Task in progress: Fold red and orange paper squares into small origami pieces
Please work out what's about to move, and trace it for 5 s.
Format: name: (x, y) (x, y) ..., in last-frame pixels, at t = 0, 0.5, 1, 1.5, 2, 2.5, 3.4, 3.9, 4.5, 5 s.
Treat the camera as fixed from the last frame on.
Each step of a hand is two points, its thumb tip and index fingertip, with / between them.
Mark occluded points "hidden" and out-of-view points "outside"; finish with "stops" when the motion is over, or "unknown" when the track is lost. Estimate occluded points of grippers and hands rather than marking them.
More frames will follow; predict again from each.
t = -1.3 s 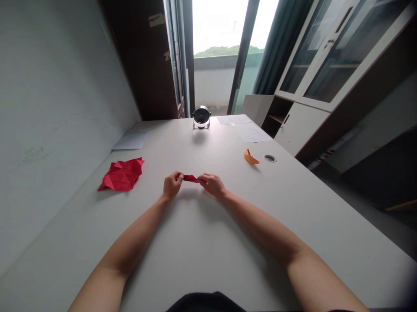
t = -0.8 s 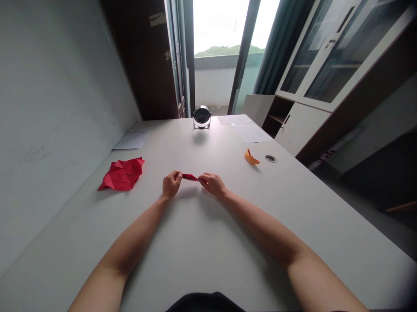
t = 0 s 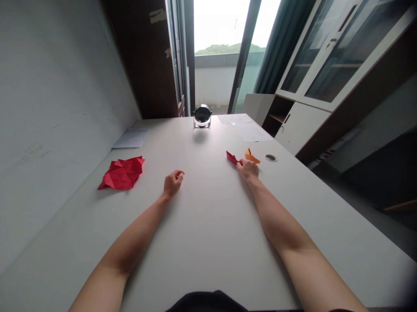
small red paper boat: (233, 159) (249, 158) (243, 157) (247, 158) stops
creased red origami paper: (123, 173) (123, 173) (122, 174) (123, 170) (194, 174) (196, 176) (197, 178) (199, 182) (199, 182) (197, 178)
left hand: (182, 174)/(184, 175) (182, 175)/(184, 176) (146, 168)/(142, 164) (139, 169)/(141, 168) (194, 190)/(199, 184) (193, 191)/(193, 176) (189, 187)/(187, 174) (190, 187)/(189, 175) (191, 185)/(192, 173) (191, 180)/(188, 171)
right hand: (238, 164)/(239, 164) (253, 162)/(255, 162) (242, 158)/(241, 158) (219, 164)/(218, 165) (213, 169)/(211, 171) (203, 181)/(199, 173) (203, 179)/(201, 175) (199, 186)/(197, 174) (198, 186)/(196, 174) (204, 178)/(204, 167)

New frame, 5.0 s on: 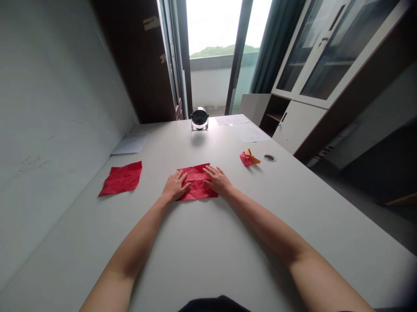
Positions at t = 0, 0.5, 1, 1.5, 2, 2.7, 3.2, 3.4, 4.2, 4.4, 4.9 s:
left hand: (190, 184)/(188, 174) (187, 187)/(189, 180) (182, 181)/(183, 181) (181, 175)/(179, 176) (179, 178)/(179, 171) (192, 189)/(197, 184) (191, 188)/(192, 179) (192, 189)/(191, 178) (189, 187)/(188, 177) (189, 186)/(186, 176) (185, 184)/(184, 170)
right hand: (204, 182)/(203, 170) (202, 187)/(199, 174) (208, 178)/(206, 178) (208, 175)/(206, 174) (206, 179)/(202, 175) (203, 184)/(198, 178) (198, 192)/(195, 180) (198, 192)/(196, 179) (198, 188)/(197, 177) (202, 184)/(202, 174) (202, 187)/(197, 184)

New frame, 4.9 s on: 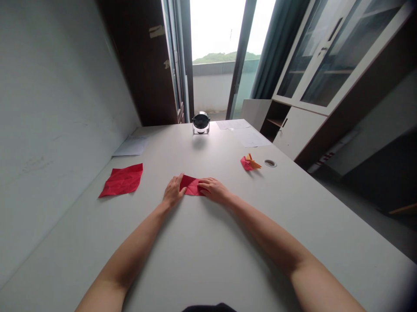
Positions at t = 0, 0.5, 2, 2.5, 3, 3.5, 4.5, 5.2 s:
creased red origami paper: (193, 185) (198, 185) (197, 183) (198, 181) (198, 178) (195, 182) (190, 181) (191, 181)
left hand: (185, 187)/(185, 173) (191, 191)/(195, 190) (186, 190)/(185, 185) (184, 184)/(186, 183) (183, 181)/(184, 181) (186, 182)/(187, 182) (183, 189)/(187, 178) (182, 185)/(189, 179)
right hand: (202, 191)/(197, 188) (204, 187)/(202, 181) (206, 181)/(207, 171) (209, 177)/(208, 167) (207, 175)/(203, 173) (202, 182)/(198, 181) (197, 193)/(189, 191) (200, 186)/(203, 189)

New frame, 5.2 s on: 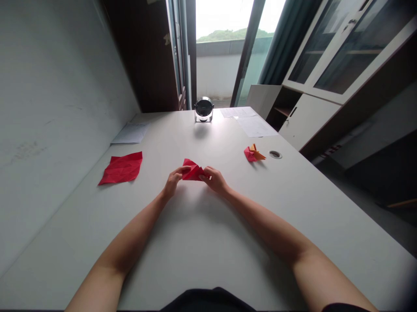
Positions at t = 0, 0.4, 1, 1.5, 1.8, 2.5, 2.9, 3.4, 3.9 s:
left hand: (183, 175)/(190, 169) (190, 176)/(191, 168) (190, 176)/(189, 164) (187, 173)/(181, 159) (191, 176)/(192, 175) (196, 181)/(197, 181) (194, 179)/(193, 182) (192, 176)/(193, 177) (195, 180)/(195, 181)
right hand: (202, 176)/(204, 179) (202, 175)/(205, 177) (203, 173)/(203, 167) (203, 172)/(203, 173) (204, 170)/(205, 172) (200, 175)/(201, 180) (207, 168)/(209, 179) (204, 171)/(205, 179) (204, 172)/(207, 182)

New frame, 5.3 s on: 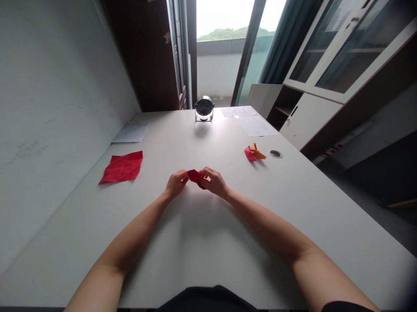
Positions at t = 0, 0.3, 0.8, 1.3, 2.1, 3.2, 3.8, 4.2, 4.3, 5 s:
left hand: (191, 177)/(193, 178) (193, 178)/(195, 173) (192, 174)/(195, 173) (191, 174)/(192, 174) (190, 173)/(191, 178) (183, 168)/(185, 171) (188, 171)/(188, 180) (190, 173)/(191, 177) (192, 175)/(193, 178) (187, 170)/(188, 174)
right hand: (200, 179)/(199, 177) (201, 178)/(202, 179) (205, 179)/(203, 177) (206, 177)/(201, 174) (201, 176)/(201, 179) (203, 172)/(203, 176) (198, 182)/(201, 183) (203, 173)/(206, 175) stops

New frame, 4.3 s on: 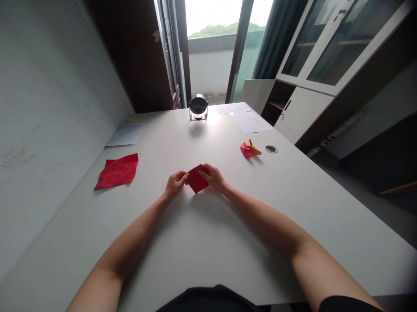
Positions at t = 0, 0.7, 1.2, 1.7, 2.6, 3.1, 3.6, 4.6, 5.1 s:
right hand: (199, 172)/(202, 174) (200, 171)/(199, 171) (197, 177)/(194, 165) (197, 179)/(195, 177) (197, 175)/(201, 178) (198, 173)/(198, 173) (199, 171)/(200, 176) (203, 166)/(202, 173) (199, 173)/(198, 173)

